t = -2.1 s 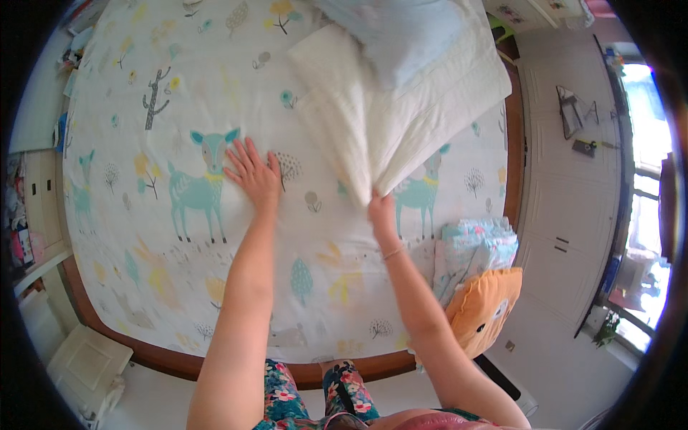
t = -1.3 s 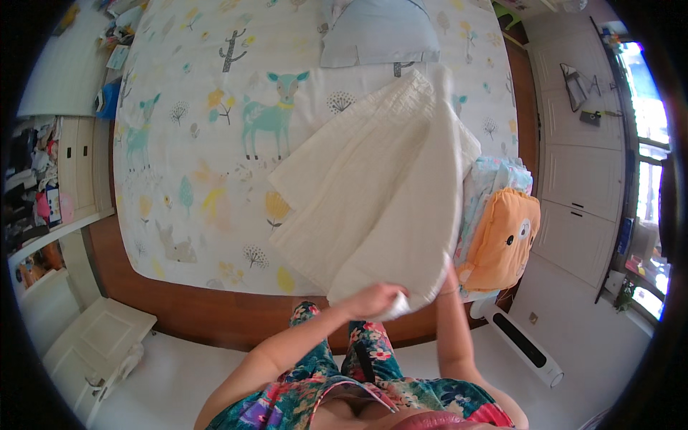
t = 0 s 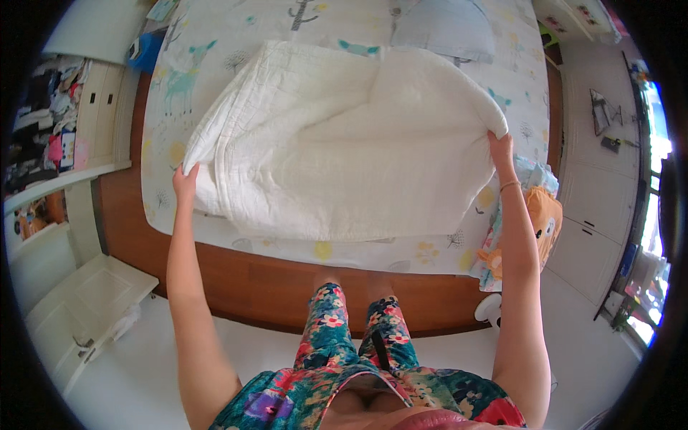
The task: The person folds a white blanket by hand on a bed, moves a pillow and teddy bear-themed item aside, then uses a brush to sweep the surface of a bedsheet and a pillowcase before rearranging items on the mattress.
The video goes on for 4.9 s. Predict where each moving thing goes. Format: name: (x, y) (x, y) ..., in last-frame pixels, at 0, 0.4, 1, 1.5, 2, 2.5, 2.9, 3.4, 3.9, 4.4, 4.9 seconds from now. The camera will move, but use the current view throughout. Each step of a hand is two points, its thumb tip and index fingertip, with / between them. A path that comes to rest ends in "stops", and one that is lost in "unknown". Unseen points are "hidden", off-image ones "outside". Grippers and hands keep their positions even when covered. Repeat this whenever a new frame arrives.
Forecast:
white quilted blanket: (344, 145) (320, 152) (307, 157) (279, 169) (265, 177) (294, 170) (324, 161) (326, 149) (327, 147) (323, 143) (308, 159)
left hand: (199, 164)/(192, 160) (249, 207)/(244, 208) (214, 188)/(201, 189) (246, 199)/(231, 192) (265, 212)/(243, 202) (298, 210)/(294, 202) (265, 215)/(268, 217) (318, 172)/(309, 161) (335, 152)/(317, 147) (338, 168)/(330, 159) (314, 185)/(315, 179)
right hand: (488, 130)/(492, 128) (388, 166)/(386, 158) (300, 199)/(314, 177) (286, 192)/(292, 195) (316, 201)/(309, 182) (309, 217)/(309, 180) (453, 147)/(453, 143) (361, 173)/(361, 158) (349, 170)/(352, 159) (350, 165)/(356, 153) (319, 200)/(323, 186)

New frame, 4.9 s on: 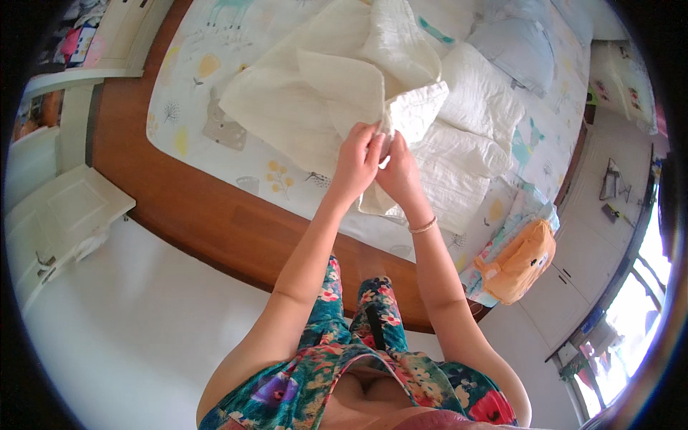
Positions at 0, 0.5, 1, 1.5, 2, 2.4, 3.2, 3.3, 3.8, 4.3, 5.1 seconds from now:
white quilted blanket: (382, 107) (369, 104) (386, 103) (423, 117) (451, 125) (446, 132) (443, 130) (433, 126) (441, 124) (449, 117) (437, 113)
left hand: (381, 136)/(382, 130) (237, 104)/(221, 98) (279, 125)/(278, 119) (339, 159)/(336, 146) (372, 169)/(364, 142) (378, 168)/(370, 162) (329, 116)/(339, 104) (303, 75)/(309, 66) outside (249, 0)/outside (254, 1)/(249, 2)
right hand: (376, 154)/(385, 141) (390, 140)/(395, 139) (354, 127)/(365, 129) (360, 160)/(370, 149) (377, 169)/(388, 150) (369, 176)/(377, 160) (432, 199)/(440, 179) (444, 222)/(459, 202) (492, 208)/(493, 202) (500, 194)/(489, 191) (460, 212)/(475, 207)

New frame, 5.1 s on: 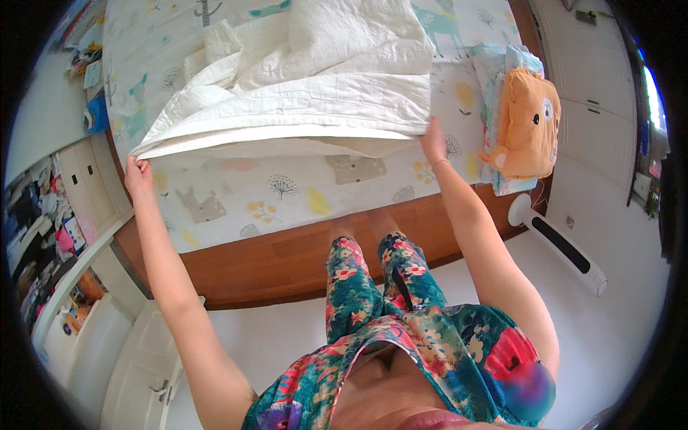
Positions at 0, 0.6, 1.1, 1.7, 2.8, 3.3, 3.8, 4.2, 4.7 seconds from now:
white quilted blanket: (306, 86) (378, 343) (347, 336) (353, 295) (231, 403) (303, 149) (311, 125) (250, 152) (249, 154)
left hand: (134, 153)/(133, 157) (110, 325)/(115, 319) (44, 262)/(46, 263) (161, 324)/(163, 329) (76, 356)/(70, 343) (216, 274)/(216, 269) (266, 242)/(266, 241) (267, 242)/(253, 238) (270, 242)/(262, 234)
right hand: (422, 130)/(433, 115) (639, 252)/(648, 222) unknown

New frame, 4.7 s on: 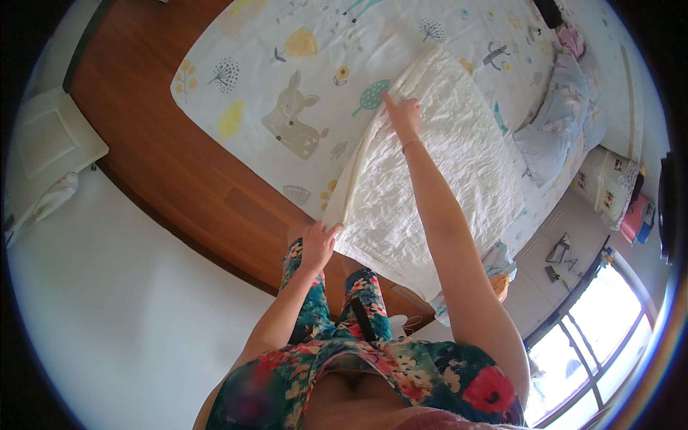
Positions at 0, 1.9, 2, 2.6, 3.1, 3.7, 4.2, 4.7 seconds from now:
white quilted blanket: (425, 177) (437, 173) (415, 171) (417, 167) (417, 170) (416, 172) (419, 176) (407, 174)
left hand: (331, 236)/(337, 225) (326, 249)/(324, 240) (306, 237)/(306, 226) (308, 217)/(313, 204) (317, 219)/(317, 212) (322, 217)/(319, 213) (357, 275)/(366, 265) (316, 206)/(313, 202)
right hand: (392, 99)/(403, 105) (510, 110)/(512, 101) (446, 68)/(439, 57) (464, 55)/(467, 52) (481, 85)/(486, 83) (493, 111)/(497, 112) (537, 171)/(540, 175) (465, 64)/(472, 57)

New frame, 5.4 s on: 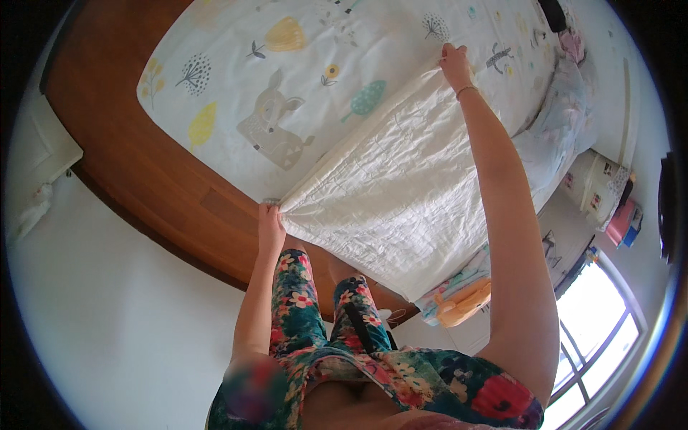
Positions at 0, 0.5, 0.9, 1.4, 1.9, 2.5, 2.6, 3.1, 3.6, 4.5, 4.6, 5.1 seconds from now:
white quilted blanket: (392, 188) (419, 170) (418, 185) (430, 200) (464, 228) (481, 225) (476, 223) (478, 218) (492, 226) (581, 358) (590, 380) (586, 358)
left hand: (281, 214)/(280, 209) (292, 214)/(290, 211) (290, 215)/(289, 215) (305, 239)/(301, 236) (389, 279)/(377, 278) (431, 276)/(421, 273) (424, 283)/(416, 282) (458, 116)/(440, 94) (479, 87)/(474, 74) unknown
right hand: (442, 59)/(443, 54) (457, 169)/(464, 156) (422, 285)/(423, 287) (424, 277)/(422, 278) (403, 311)/(392, 308) (414, 265)/(406, 267) (403, 270)/(396, 264) (438, 332)/(439, 326) (442, 330)/(444, 325) (543, 372)/(542, 375) (553, 387)/(552, 391) (562, 357)/(562, 359)

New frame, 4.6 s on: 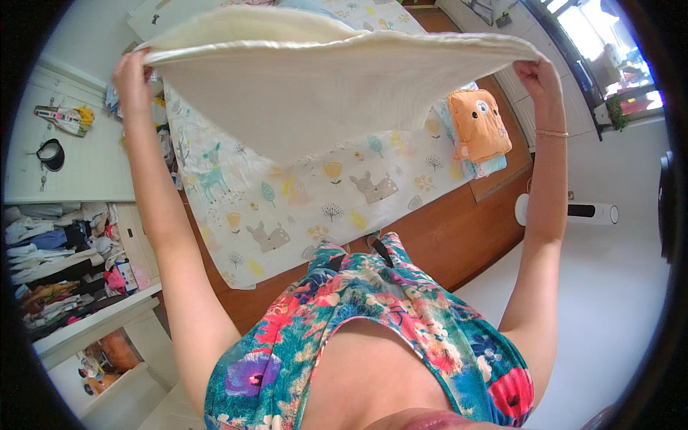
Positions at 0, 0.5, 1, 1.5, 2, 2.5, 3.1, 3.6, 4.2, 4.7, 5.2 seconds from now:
white quilted blanket: (328, 86) (327, 94) (279, 69) (308, 120) (342, 193) (330, 158) (323, 160) (320, 152) (287, 163) (288, 166) (287, 175)
left hand: (142, 51)/(145, 51) (125, 96)/(125, 103) (107, 71)/(105, 80) (174, 222)/(178, 223) (287, 297)/(286, 299) (245, 166)/(244, 168) (341, 159)/(334, 147) (327, 145)/(330, 144) (267, 179)/(270, 180) (274, 176)/(272, 178) (263, 190)/(259, 197)
right hand: (528, 53)/(531, 55) (488, 37)/(488, 38) outside (464, 101)/(458, 107) (459, 220)/(461, 225) (403, 107)/(404, 111) (388, 149)/(399, 151) (350, 151)/(355, 138) (296, 184)/(293, 179) (316, 160)/(324, 145) (305, 172)/(317, 156)

